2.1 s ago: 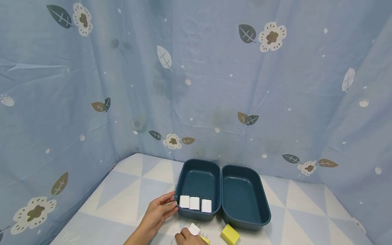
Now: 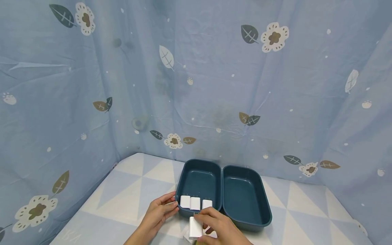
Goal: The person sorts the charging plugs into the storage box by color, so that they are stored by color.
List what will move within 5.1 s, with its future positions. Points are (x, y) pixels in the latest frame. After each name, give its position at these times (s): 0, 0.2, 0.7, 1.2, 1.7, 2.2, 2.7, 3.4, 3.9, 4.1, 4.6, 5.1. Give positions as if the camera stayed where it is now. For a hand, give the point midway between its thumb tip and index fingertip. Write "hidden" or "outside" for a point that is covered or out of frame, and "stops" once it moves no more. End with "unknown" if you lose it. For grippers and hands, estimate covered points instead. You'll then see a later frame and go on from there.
white charging plug: (195, 227) (196, 221) (197, 205) (197, 193) (193, 186) (190, 185) stops
right hand: (192, 229) (194, 223) (195, 208) (194, 196) (191, 188) (188, 186) (188, 186) (188, 187) (187, 198) (186, 210) (190, 233) (195, 241)

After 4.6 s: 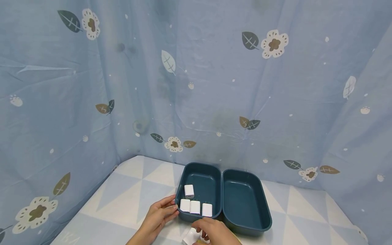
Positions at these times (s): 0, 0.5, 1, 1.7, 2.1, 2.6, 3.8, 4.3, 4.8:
white charging plug: (191, 237) (191, 237) (190, 237) (189, 238) (188, 237) (187, 237) (193, 234) (199, 228) (202, 218)
right hand: (190, 237) (195, 244) (194, 244) (194, 243) (192, 240) (186, 242) (193, 236) (198, 229) (201, 220)

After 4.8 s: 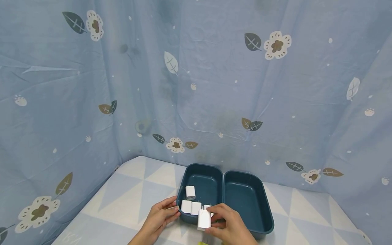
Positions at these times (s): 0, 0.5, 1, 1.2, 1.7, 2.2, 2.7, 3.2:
white charging plug: (204, 219) (201, 207) (204, 199) (204, 196) (204, 191) (204, 189) (201, 190) (200, 192)
right hand: (203, 221) (201, 209) (203, 201) (203, 198) (203, 192) stops

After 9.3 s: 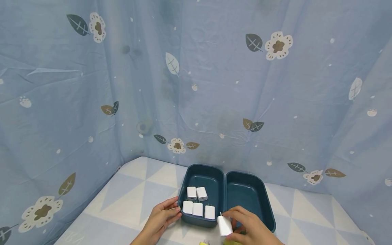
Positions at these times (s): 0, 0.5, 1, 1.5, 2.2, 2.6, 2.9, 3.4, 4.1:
white charging plug: (225, 225) (225, 209) (221, 199) (217, 194) (214, 188) (213, 189) (212, 196) stops
right hand: (222, 227) (222, 211) (219, 201) (215, 194) (211, 188) (210, 190) (209, 192) (212, 194) (222, 215)

